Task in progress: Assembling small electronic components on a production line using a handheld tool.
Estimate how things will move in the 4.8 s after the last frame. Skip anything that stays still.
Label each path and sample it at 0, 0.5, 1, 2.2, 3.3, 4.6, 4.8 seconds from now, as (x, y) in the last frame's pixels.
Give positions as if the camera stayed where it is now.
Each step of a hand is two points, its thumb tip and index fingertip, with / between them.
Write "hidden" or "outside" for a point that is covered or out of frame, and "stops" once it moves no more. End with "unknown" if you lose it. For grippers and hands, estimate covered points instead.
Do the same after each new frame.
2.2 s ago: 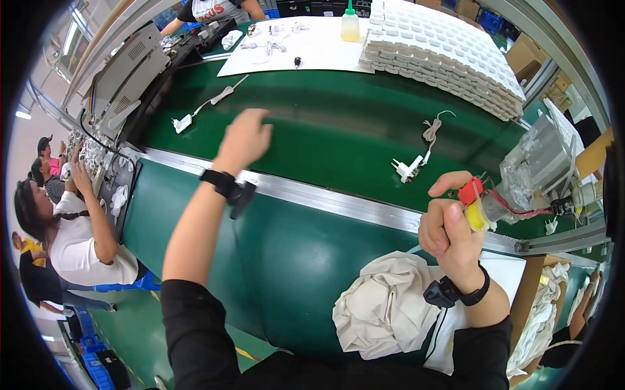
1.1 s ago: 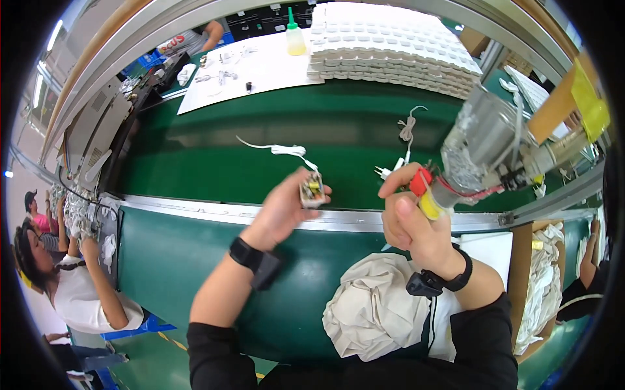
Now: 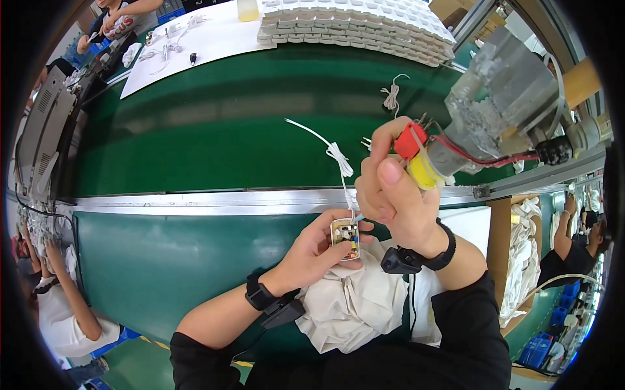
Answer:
glue dispenser with red trigger: (449, 151) (446, 167) (451, 167) stops
white power adapter with cord: (345, 239) (328, 225) (331, 222) hidden (356, 156) stops
left hand: (351, 246)/(360, 216) (333, 226)/(343, 200) (332, 219)/(347, 197) (336, 146)/(323, 119) (284, 189)/(311, 184) (284, 213)/(317, 212) (284, 213)/(318, 213)
right hand: (386, 164)/(380, 155) (379, 187)/(373, 174) (382, 185)/(374, 170) (384, 181)/(363, 165) (386, 181)/(363, 171) stops

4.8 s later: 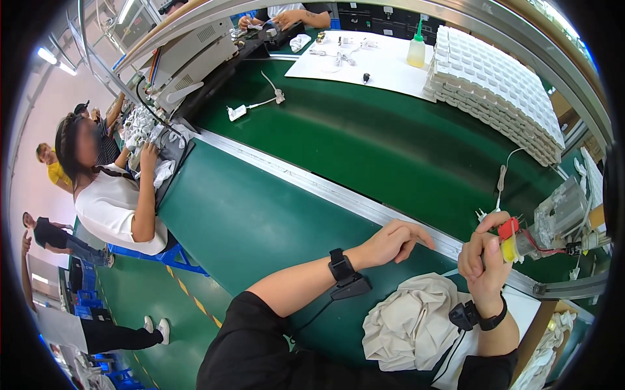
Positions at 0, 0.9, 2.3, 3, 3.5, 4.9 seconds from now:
glue dispenser with red trigger: (530, 241) hidden (525, 238) (536, 226) (530, 230) (528, 243)
white power adapter with cord: (236, 113) (236, 113) (300, 118) (468, 252) (461, 261) (453, 251)
left hand: (409, 236)/(430, 247) (408, 231)/(429, 242) (303, 110)/(302, 116) (438, 248)/(448, 241) (438, 281)/(453, 262) (438, 255)/(451, 244)

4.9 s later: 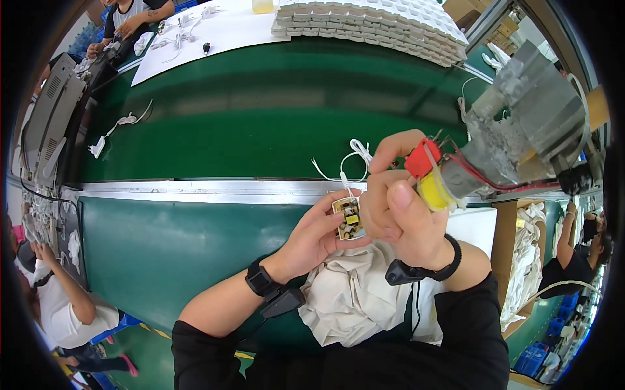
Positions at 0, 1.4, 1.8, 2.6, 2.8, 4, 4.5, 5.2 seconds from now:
glue dispenser with red trigger: (463, 175) (462, 164) (454, 167) (451, 165) (451, 162) (466, 140) (466, 135) (461, 103)
white power adapter with cord: (349, 218) (360, 139) (360, 139) (360, 139) hidden hidden hidden hidden
white power adapter with cord: (98, 147) (98, 147) (107, 143) (259, 148) (317, 165) (367, 219) (369, 185) (392, 138)
left hand: (343, 214)/(357, 192) (250, 112)/(245, 87) (108, 148)/(106, 135) (256, 138)/(278, 138) (291, 152)/(315, 152) (365, 230)/(375, 203) (360, 198)/(369, 174) (375, 158)/(389, 146)
right hand: (397, 190)/(389, 170) (396, 177)/(377, 158) (387, 186)/(369, 172) (389, 177)/(371, 167) (391, 169)/(375, 160) (414, 144)/(404, 138) (416, 143)/(408, 137) (417, 96)/(406, 97)

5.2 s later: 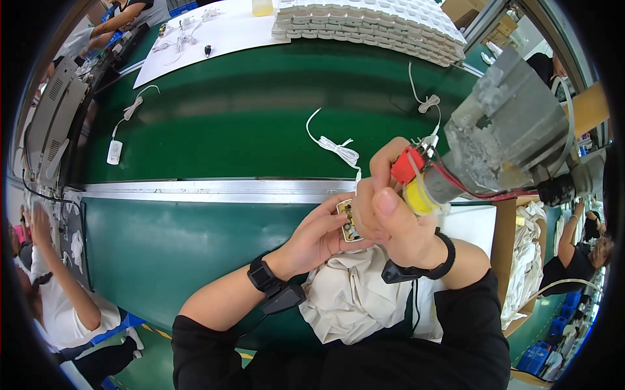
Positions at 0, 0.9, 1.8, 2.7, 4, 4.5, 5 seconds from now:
glue dispenser with red trigger: (446, 180) (412, 318) (402, 308) (400, 303) (389, 343) stops
white power adapter with cord: (350, 220) (259, 259) (301, 257) (301, 257) hidden hidden hidden
white power adapter with cord: (114, 152) (114, 152) (127, 173) (249, 215) (296, 295) (289, 304) (286, 319)
left hand: (344, 214)/(365, 196) (309, 195)/(301, 155) (118, 189)/(105, 191) (238, 229)/(245, 209) (304, 292)/(315, 269) (299, 290)/(314, 266) (293, 284)/(320, 266)
right hand: (379, 180)/(372, 164) (318, 329)/(313, 283) (310, 326)/(308, 285) (310, 316)/(313, 278) (296, 342)/(317, 300) (286, 342)/(305, 295) (288, 341)/(301, 290)

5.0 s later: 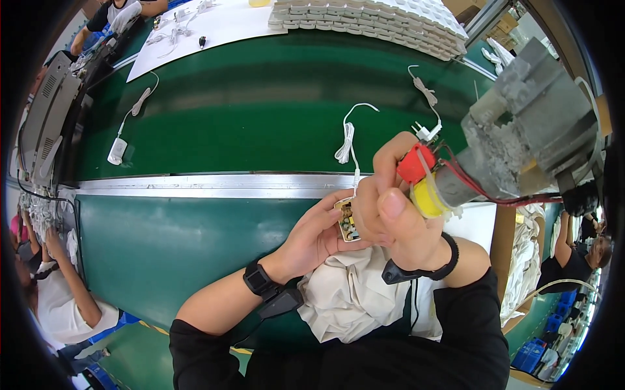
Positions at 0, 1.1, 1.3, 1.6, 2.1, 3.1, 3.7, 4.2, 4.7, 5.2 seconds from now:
glue dispenser with red trigger: (461, 180) (450, 174) (450, 176) (461, 165) (453, 167) (466, 159) (469, 166) (464, 173) (462, 176) (470, 174)
white power adapter with cord: (350, 220) (344, 135) (344, 135) (344, 135) (344, 135) hidden hidden hidden hidden hidden
white power adapter with cord: (117, 151) (117, 151) (120, 153) (139, 148) (158, 142) (357, 236) (352, 226) (349, 220) (358, 220) (354, 194)
left hand: (339, 207)/(360, 193) (133, 139)/(124, 135) (130, 159)/(118, 156) (156, 149)/(139, 143) (164, 129)/(168, 135) (361, 237)/(370, 207) (351, 227)/(360, 200) (345, 220)/(355, 191) (345, 211)/(365, 192) (356, 191)/(367, 161)
right hand: (388, 190)/(377, 166) (379, 190)/(361, 164) (378, 194)/(361, 166) (398, 178)/(378, 156) (391, 183)/(374, 161) (403, 163)/(397, 152) (405, 168)/(397, 158) (395, 188)/(390, 169) (390, 180)/(382, 163) (407, 183)/(385, 158)

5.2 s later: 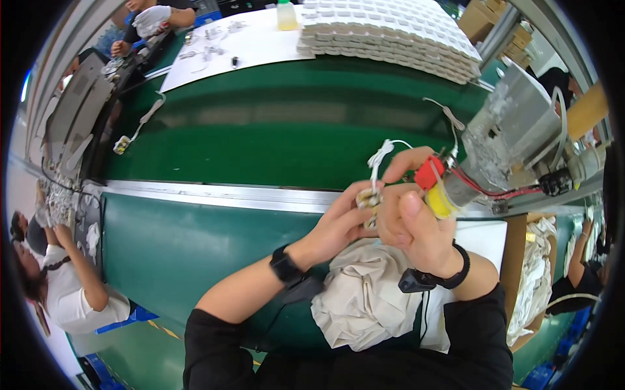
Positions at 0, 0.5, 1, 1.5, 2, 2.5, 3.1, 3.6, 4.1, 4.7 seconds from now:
glue dispenser with red trigger: (463, 185) (460, 179) (464, 177) (461, 181) (458, 185) (458, 171) (458, 176) (460, 183) (456, 187) (452, 195)
white power adapter with cord: (369, 203) (352, 152) (362, 150) stops
white power adapter with cord: (122, 145) (122, 145) (122, 145) (134, 154) (203, 131) (358, 229) (369, 247) (361, 236) (358, 228) (361, 229)
left hand: (373, 207)/(383, 181) (363, 160)/(352, 129) (262, 170)/(265, 161) (135, 163)/(129, 148) (198, 123)/(215, 121) (356, 222)/(364, 205) (370, 252)/(380, 227) (362, 240)/(371, 217) (356, 232)/(367, 209) (354, 228)/(375, 214)
right hand: (410, 193)/(395, 175) (409, 189)/(394, 177) (411, 188)/(394, 178) (408, 193)/(393, 182) (399, 197)/(389, 186) (406, 174)/(395, 168) (402, 184)/(400, 174) (402, 189)/(398, 178) (396, 197)/(394, 183) (393, 196)/(388, 181)

